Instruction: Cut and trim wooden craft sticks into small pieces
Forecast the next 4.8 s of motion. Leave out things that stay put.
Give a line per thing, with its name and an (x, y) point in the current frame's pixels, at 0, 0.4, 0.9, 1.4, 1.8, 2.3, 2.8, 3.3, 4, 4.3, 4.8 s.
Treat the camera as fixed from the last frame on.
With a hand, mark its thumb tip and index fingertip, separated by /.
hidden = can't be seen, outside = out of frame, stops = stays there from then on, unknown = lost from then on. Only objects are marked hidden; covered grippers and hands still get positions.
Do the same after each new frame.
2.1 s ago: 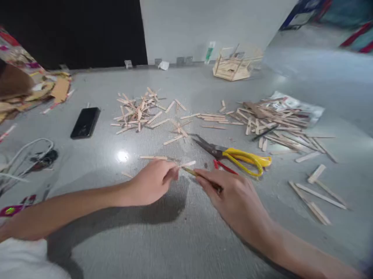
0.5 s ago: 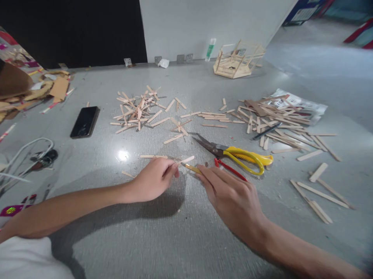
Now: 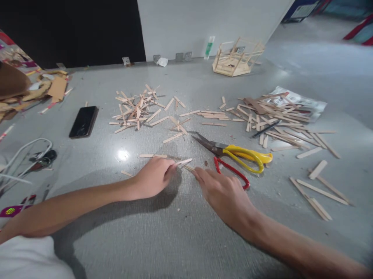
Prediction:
yellow utility knife: (194, 171) (192, 170) (192, 170) (219, 168) (221, 162) (222, 168) (230, 164) (208, 178) (204, 180) (202, 181) (201, 183)
notched wooden craft stick: (181, 163) (180, 162) (180, 162) (181, 150) (191, 170) (193, 178) (197, 178) (187, 151) (189, 157) (187, 159) (186, 164)
left hand: (177, 165)/(168, 179) (176, 166)/(169, 178) (178, 163)/(166, 176) (177, 152)/(174, 169) (186, 171)/(191, 183) (187, 175)/(190, 190) (193, 181)/(189, 197) (182, 162)/(180, 178) (180, 167)/(176, 178) (178, 169)/(174, 180) (178, 171)/(174, 181)
right hand: (203, 176)/(198, 181) (209, 175)/(197, 168) (207, 178)/(196, 177) (206, 166)/(203, 161) (204, 168)/(207, 173) (205, 176)/(209, 180) (210, 172)/(211, 173) (211, 181)/(203, 168) (202, 175)/(187, 164) (197, 175)/(184, 166) (197, 180)/(185, 171)

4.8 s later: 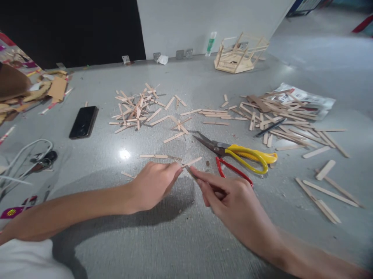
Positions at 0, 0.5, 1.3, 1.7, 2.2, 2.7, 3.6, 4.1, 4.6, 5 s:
yellow utility knife: (203, 184) (204, 183) (201, 177) (216, 172) (217, 182) (213, 184) (213, 188) (199, 181) (213, 171) (244, 209)
notched wooden craft stick: (186, 165) (185, 160) (183, 159) (187, 149) (192, 155) (195, 158) (187, 158) (187, 163) (177, 142) (187, 149)
left hand: (179, 172)/(174, 182) (178, 167)/(173, 178) (177, 164)/(173, 175) (179, 157)/(183, 171) (182, 167)/(185, 170) (181, 170)/(181, 174) (178, 167)/(177, 174) (179, 168)/(176, 175) (170, 153)/(168, 161) (176, 160)/(173, 168)
right hand: (198, 182)/(186, 172) (196, 173)/(184, 168) (197, 176)/(188, 169) (220, 177)/(211, 159) (218, 185)/(212, 175) (216, 187)/(203, 178) (205, 169)/(200, 176) (200, 181)/(190, 180) (216, 173)/(205, 164) (221, 192)/(228, 181)

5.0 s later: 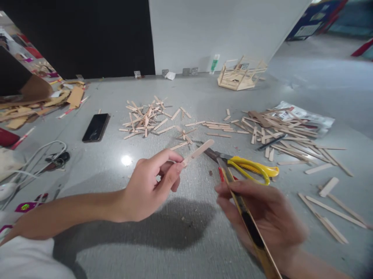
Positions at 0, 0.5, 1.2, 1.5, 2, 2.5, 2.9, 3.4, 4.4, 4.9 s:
yellow utility knife: (245, 215) (250, 225) (213, 199) (217, 191) (215, 189) (211, 189) (207, 201) (210, 207) (225, 199) (218, 203)
notched wooden craft stick: (193, 156) (199, 175) (184, 174) (183, 174) (181, 176) (180, 177) (180, 177) (181, 177) (182, 179) (184, 178)
left hand: (183, 165)/(180, 173) (189, 176)/(183, 190) (184, 172)/(169, 180) (183, 173)/(169, 177) (183, 174)/(168, 177) (184, 175)/(168, 179) (183, 175)/(167, 179) (182, 175)/(169, 181) (179, 175)/(170, 183) (181, 175)/(172, 184)
right hand: (224, 198)/(230, 188) (221, 197)/(211, 197) (195, 188)/(189, 185) (195, 184)/(188, 183) (193, 182)/(188, 183) (191, 184)/(187, 186) (192, 187)/(188, 190) (191, 195)/(192, 204) (199, 185)/(196, 193) (195, 188)/(198, 198)

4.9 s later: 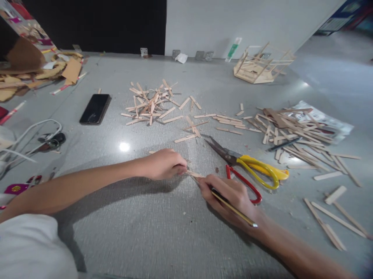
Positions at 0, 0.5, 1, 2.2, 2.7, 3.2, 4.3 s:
yellow utility knife: (226, 203) (221, 198) hidden (233, 181) (239, 181) (244, 181) (242, 209)
notched wooden craft stick: (191, 174) (190, 173) (190, 173) (143, 175) (143, 175) hidden (187, 184)
wooden craft stick: (154, 152) (154, 152) (154, 152) (169, 155) (166, 146) (162, 148) (162, 148)
left hand: (187, 169)/(176, 177) (188, 170)/(175, 177) (184, 168)/(175, 178) (159, 152)/(159, 151) (155, 154)/(158, 154) (170, 169)/(166, 172) (216, 172)/(203, 181)

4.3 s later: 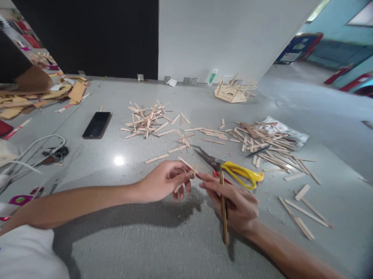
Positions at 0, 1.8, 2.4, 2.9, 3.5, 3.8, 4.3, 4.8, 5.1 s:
yellow utility knife: (223, 203) (240, 198) (228, 161) (196, 179) (193, 177) (192, 176) stops
notched wooden craft stick: (180, 185) (186, 192) stops
wooden craft stick: (188, 166) (195, 169) (184, 167) stops
left hand: (201, 173)/(193, 183) (188, 168)/(191, 167) (179, 170)/(173, 178) (179, 169)/(171, 179) stops
right hand: (207, 187)/(205, 183) (214, 187)/(221, 187) (221, 169)/(215, 159) (200, 183)/(193, 175) (206, 186)/(194, 174) (208, 187)/(194, 173) (211, 187)/(195, 172) (210, 192)/(194, 170) (206, 192)/(190, 174)

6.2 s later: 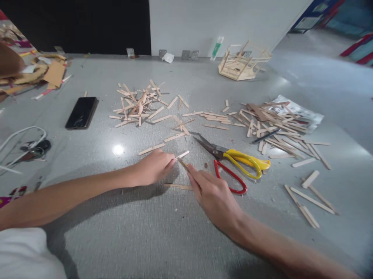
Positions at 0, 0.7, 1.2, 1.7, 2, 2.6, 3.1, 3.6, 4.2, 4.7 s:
yellow utility knife: (186, 167) (209, 170) (207, 171) (215, 157) (229, 183) (203, 180) (202, 177) (210, 171) (199, 176) (197, 175)
wooden craft stick: (178, 157) (193, 143) (198, 155) (194, 159) (195, 168) (187, 175) (192, 177) (192, 172) (178, 155) (178, 156)
left hand: (176, 160)/(164, 169) (185, 153)/(180, 171) (187, 165)/(184, 183) (185, 167)/(181, 183) (186, 175)/(183, 192) (191, 180)/(188, 195) (200, 182)/(193, 195) (194, 175)/(191, 188) (174, 160)/(164, 170) (174, 159)/(163, 168)
right hand: (197, 177)/(185, 168) (214, 177)/(220, 162) (218, 181)/(218, 165) (220, 175)/(224, 157) (208, 177)/(208, 161) (199, 179)/(190, 180) (201, 176)/(196, 182) (205, 169)/(202, 175) (195, 174)/(185, 162) (191, 173)/(182, 162)

